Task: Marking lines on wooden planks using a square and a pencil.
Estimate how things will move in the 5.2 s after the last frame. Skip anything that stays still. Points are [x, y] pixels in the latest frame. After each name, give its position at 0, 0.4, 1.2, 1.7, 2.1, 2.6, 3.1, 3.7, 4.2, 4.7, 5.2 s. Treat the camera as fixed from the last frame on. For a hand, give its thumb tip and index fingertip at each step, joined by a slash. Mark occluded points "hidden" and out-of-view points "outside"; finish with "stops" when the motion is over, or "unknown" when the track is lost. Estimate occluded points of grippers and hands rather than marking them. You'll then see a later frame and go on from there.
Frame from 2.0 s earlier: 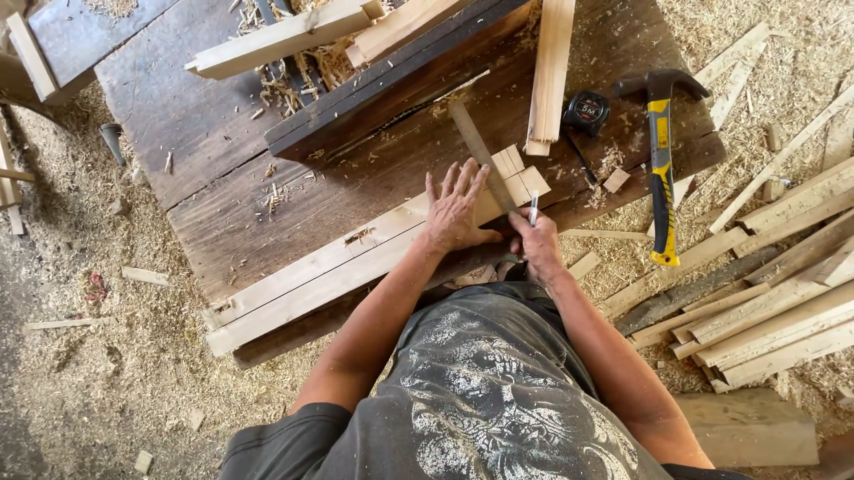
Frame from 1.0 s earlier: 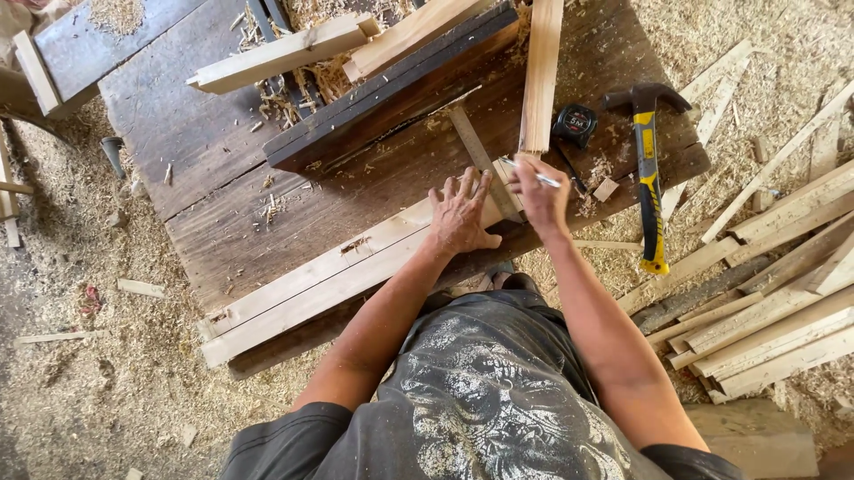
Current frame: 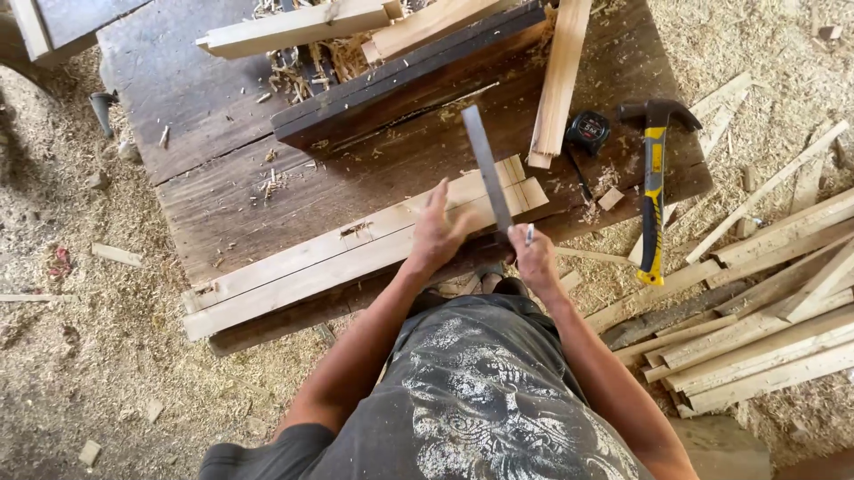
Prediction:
metal try square with dark handle: [491, 179] [440, 177] [444, 187] [445, 186] [445, 186] [445, 184] [462, 159] [469, 184] stops
white marking pen: [530, 236] [496, 250] [570, 237] [503, 214] [503, 210] [505, 208] [514, 229] [508, 228] [513, 223] [514, 222] [542, 188]
left hand: [479, 224]/[451, 179] [435, 198]/[430, 168] [431, 198]/[439, 176] [436, 197]/[438, 175] [435, 197]/[438, 175] [436, 195]/[439, 174] [467, 189]/[454, 180] [480, 244]/[462, 177] [473, 261]/[475, 180] stops
right hand: [510, 226]/[506, 243] [477, 247]/[470, 250] [545, 215]/[534, 228] [486, 195]/[487, 190] [486, 192]/[487, 188] [488, 190]/[488, 188] [491, 225]/[481, 243] [488, 232]/[486, 244] [492, 228]/[491, 240] [493, 227]/[492, 239] [517, 171]/[507, 180]

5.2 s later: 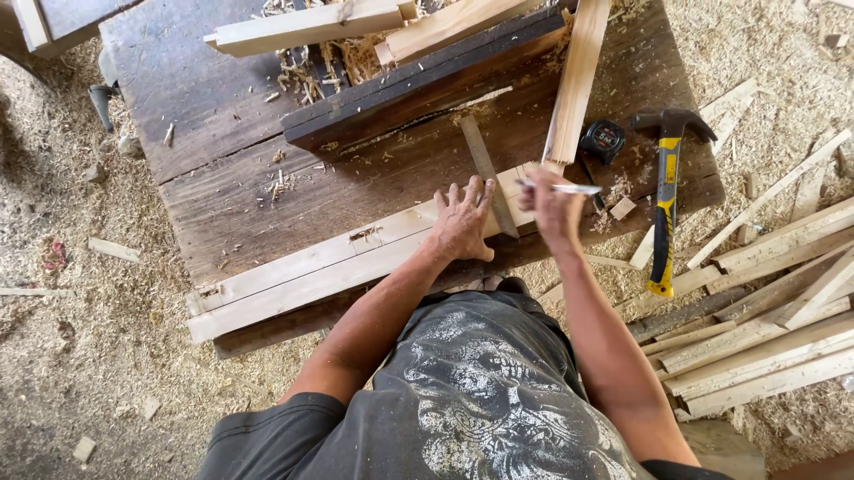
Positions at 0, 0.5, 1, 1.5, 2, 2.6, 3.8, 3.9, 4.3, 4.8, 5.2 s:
metal try square with dark handle: [488, 177] [492, 176] [493, 176] [501, 168] [526, 164] [367, 259] [335, 258] stops
white marking pen: [560, 188] [556, 228] [532, 182] [590, 254] [608, 219] [524, 257] [387, 285] stops
left hand: [486, 260]/[488, 181] [488, 258]/[491, 179] [489, 259]/[490, 180] [502, 248]/[501, 174] [523, 228]/[525, 194] [400, 325]/[381, 294] [346, 337]/[323, 264] [345, 335]/[330, 263] stops
right hand: [536, 170]/[525, 179] [530, 219]/[526, 223] [512, 171]/[508, 166] [560, 246]/[555, 243] [582, 207]/[574, 229] [506, 263]/[503, 281] [370, 299]/[372, 303] [370, 298]/[373, 303] [366, 301]/[369, 303] stops

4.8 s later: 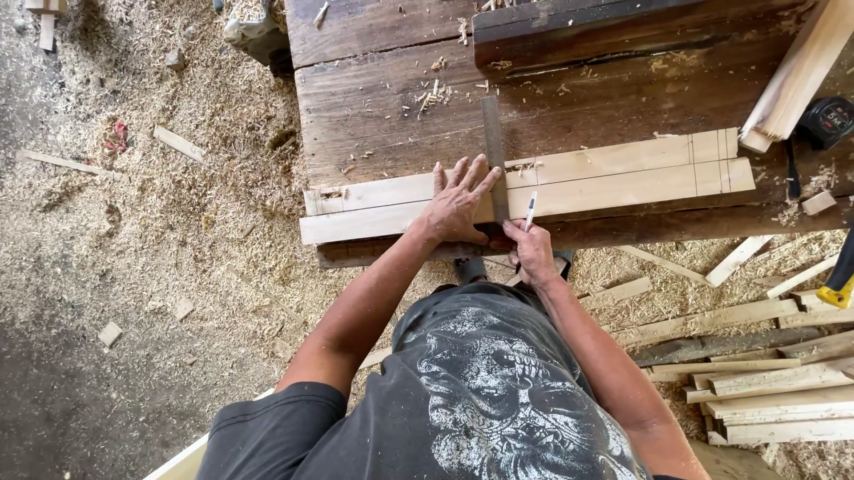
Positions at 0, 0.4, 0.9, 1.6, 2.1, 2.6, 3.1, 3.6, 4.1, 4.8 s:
metal try square with dark handle: [495, 164] [496, 164] [495, 162] [497, 165] [497, 164] [498, 163] [517, 159] stops
white marking pen: [530, 212] [527, 211] [556, 168] [557, 212] [546, 203] [546, 222] [549, 212] [551, 210] [587, 203] [563, 207]
left hand: [483, 247]/[496, 168] [481, 244]/[494, 168] [478, 244]/[492, 167] [478, 241]/[495, 166] [478, 243]/[494, 166] [479, 241]/[496, 166] [502, 240]/[516, 163] stops
right hand: [506, 221]/[503, 226] [504, 221]/[498, 224] [533, 148]/[522, 169] [528, 202]/[521, 205] [519, 186]/[515, 183] [525, 209]/[521, 215] [525, 217]/[517, 226] [527, 217]/[521, 219] [562, 190]/[550, 214] [540, 189]/[537, 183]

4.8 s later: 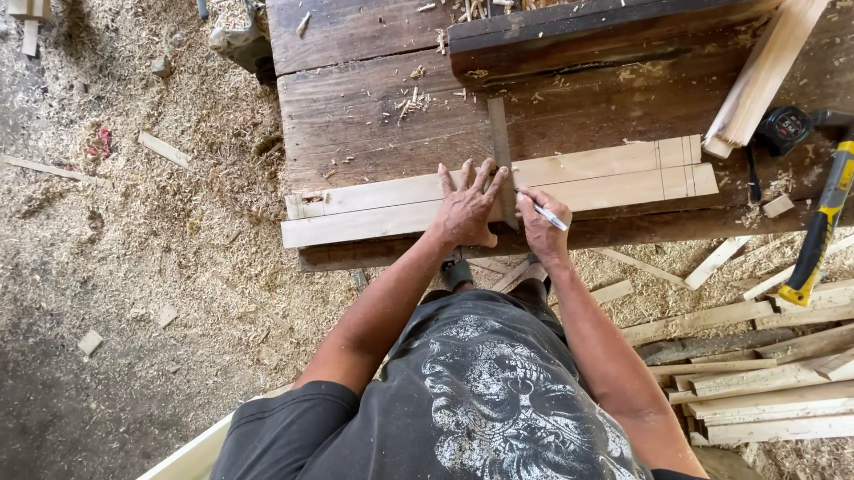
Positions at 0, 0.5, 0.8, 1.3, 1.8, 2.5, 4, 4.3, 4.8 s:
metal try square with dark handle: [503, 164] [502, 167] [502, 164] [450, 198] [378, 212] [371, 246] [302, 253] [349, 213] [356, 195]
white marking pen: [544, 212] [546, 214] [542, 228] [478, 244] [565, 227] [552, 206] [366, 236] [372, 151] [353, 127]
left hand: [487, 245]/[501, 168] [488, 245]/[501, 170] [488, 247]/[501, 170] [444, 230]/[427, 200] [382, 254]/[373, 233] [387, 280]/[378, 265] [289, 249]/[301, 247] [337, 265]/[343, 268] [361, 223]/[363, 224]
right hand: [521, 195]/[518, 188] [522, 201]/[517, 196] [526, 234]/[525, 249] [466, 255]/[465, 261] [532, 212]/[517, 227] [517, 210]/[511, 208] [353, 254]/[358, 240] [370, 171]/[373, 163] [354, 147]/[352, 143]

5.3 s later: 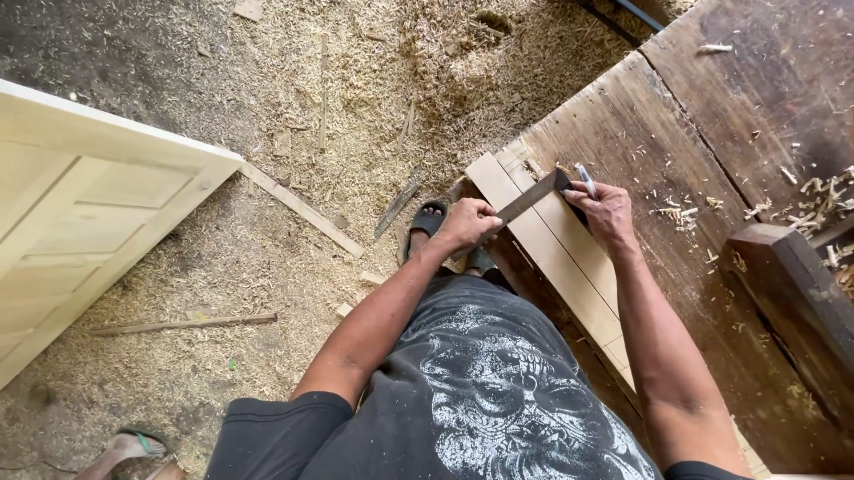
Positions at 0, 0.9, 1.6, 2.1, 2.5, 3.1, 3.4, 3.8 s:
white marking pen: [587, 181] [557, 162] [594, 141] [571, 166] [567, 151] [570, 153] [570, 152] [595, 128]
left hand: [498, 222]/[495, 222] [502, 222]/[501, 223] [503, 222]/[502, 223] [502, 219]/[500, 219] [494, 206]/[492, 207] stops
right hand: [567, 192]/[568, 185] [535, 172]/[532, 187] [571, 159]/[565, 161] [562, 186]/[568, 185] [555, 172]/[556, 168] [555, 170]/[558, 165] [557, 173]/[558, 168] [569, 142]/[565, 158]

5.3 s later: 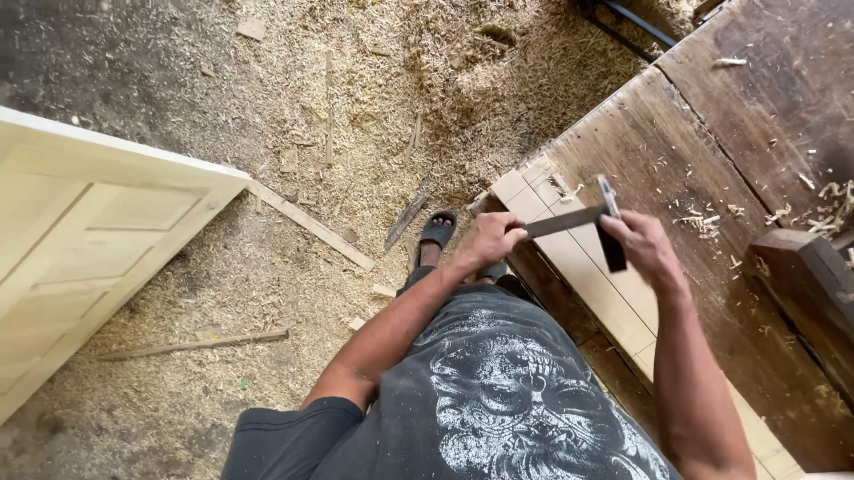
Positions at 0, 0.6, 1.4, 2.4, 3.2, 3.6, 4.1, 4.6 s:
metal try square with dark handle: [554, 224] [537, 254] [537, 256] [536, 252] [541, 247] [534, 228] [526, 227] [531, 232]
white marking pen: [608, 197] [598, 300] [667, 322] [559, 220] [595, 245] [619, 190] [602, 194] [607, 198]
left hand: [527, 237]/[522, 228] [554, 280]/[564, 269] [552, 286]/[564, 271] [553, 276]/[571, 260] [543, 262]/[537, 243] [509, 255]/[506, 261] [511, 238]/[507, 232] [513, 241]/[513, 235]
right hand: [606, 221]/[600, 230] [577, 304]/[568, 304] [633, 299]/[615, 300] [533, 213]/[531, 212] [601, 256]/[599, 254] [605, 208]/[604, 208] [589, 213]/[592, 209] [595, 216]/[596, 212]

